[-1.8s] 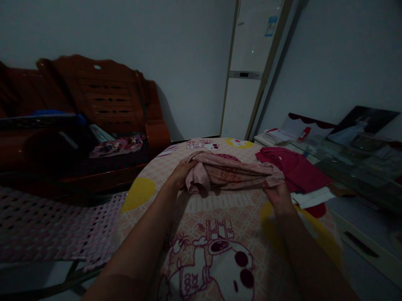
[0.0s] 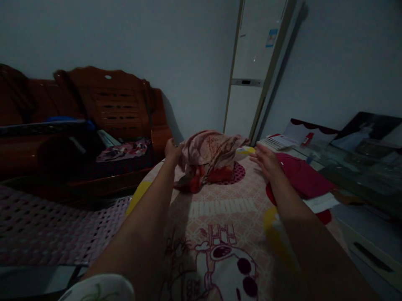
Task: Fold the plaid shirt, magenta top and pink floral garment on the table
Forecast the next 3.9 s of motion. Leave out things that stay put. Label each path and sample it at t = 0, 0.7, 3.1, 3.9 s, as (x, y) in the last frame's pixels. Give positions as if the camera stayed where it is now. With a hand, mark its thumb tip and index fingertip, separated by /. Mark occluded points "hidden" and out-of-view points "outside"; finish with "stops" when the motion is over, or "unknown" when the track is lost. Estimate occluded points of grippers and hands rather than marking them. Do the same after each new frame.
pink floral garment: (209, 159) (205, 162) (218, 190) (222, 192)
left hand: (184, 143)/(180, 140) (193, 179)/(194, 181) (147, 211)/(148, 213) (177, 173)/(176, 166)
right hand: (254, 151)/(256, 146) (216, 181)/(211, 180) unknown

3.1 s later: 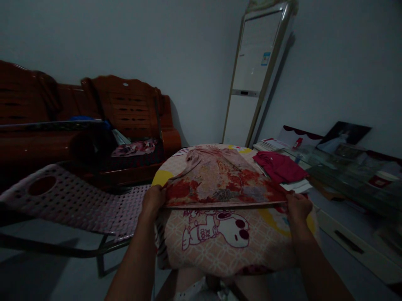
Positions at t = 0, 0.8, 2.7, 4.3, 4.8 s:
left hand: (165, 190)/(165, 193) (186, 165)/(185, 160) (215, 165)/(215, 161) (218, 171)/(218, 167) (218, 171)/(218, 167)

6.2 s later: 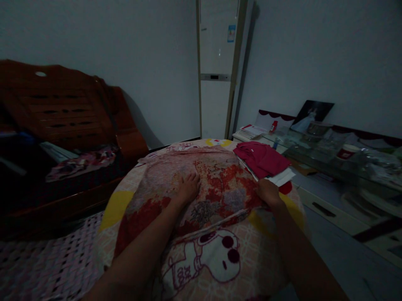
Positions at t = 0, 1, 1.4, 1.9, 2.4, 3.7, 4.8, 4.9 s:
left hand: (199, 183)/(200, 177) (199, 183)/(201, 177) (200, 182)/(200, 177) (221, 209)/(224, 196) (231, 224)/(237, 214) (212, 206)/(214, 193) (197, 197)/(200, 190) (175, 193)/(179, 189)
right hand: (255, 188)/(258, 187) (262, 199)/(266, 203) (272, 196)/(272, 194) (224, 188)/(221, 184) (230, 185)/(229, 177) (230, 182)/(233, 171) (208, 195)/(206, 186) (209, 195)/(206, 187)

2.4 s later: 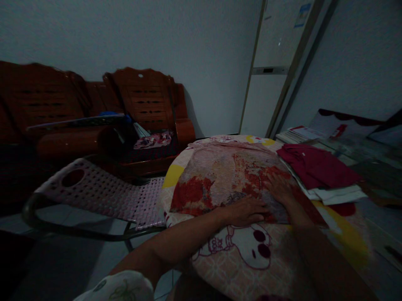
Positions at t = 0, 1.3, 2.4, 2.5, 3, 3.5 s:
pink floral garment: (236, 180) (236, 180) (236, 180) (236, 180) (239, 179) (248, 181)
left hand: (265, 219)/(272, 212) (246, 197)/(249, 186) (232, 185)/(236, 179) (214, 177)/(217, 174) (186, 173)/(182, 174) (217, 188)/(220, 188)
right hand: (267, 184)/(267, 176) (268, 181)/(272, 171) (243, 186)/(241, 178) stops

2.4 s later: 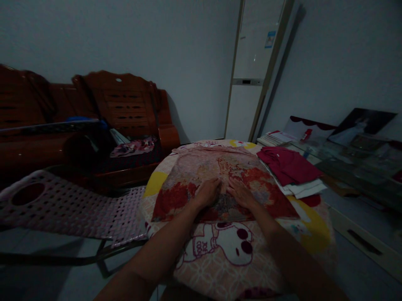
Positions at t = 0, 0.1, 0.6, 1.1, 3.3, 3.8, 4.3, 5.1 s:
pink floral garment: (221, 181) (221, 181) (223, 182) (230, 182) (239, 176) (239, 179) (239, 179) (236, 181)
left hand: (217, 188)/(221, 183) (199, 181)/(202, 179) (171, 180)/(166, 181) (202, 192)/(205, 192) unknown
right hand: (227, 189)/(226, 181) (228, 189)/(226, 182) (228, 190)/(226, 182) (227, 190)/(225, 182) (227, 210)/(228, 214) (226, 210)/(227, 214) (230, 208)/(227, 212) (227, 198)/(225, 201)

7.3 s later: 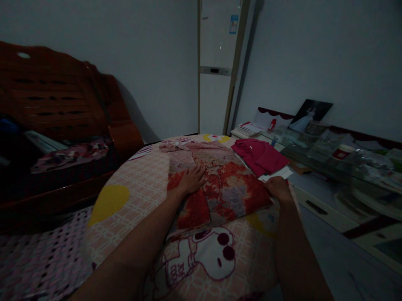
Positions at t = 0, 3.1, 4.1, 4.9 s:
pink floral garment: (212, 182) (204, 180) (200, 181) (200, 181)
left hand: (206, 179)/(206, 168) (199, 152)/(202, 148) (215, 199)/(216, 185) (217, 204)/(225, 196)
right hand: (267, 183)/(267, 187) (216, 199)/(211, 200) (233, 186)/(236, 190) (232, 194)/(237, 200)

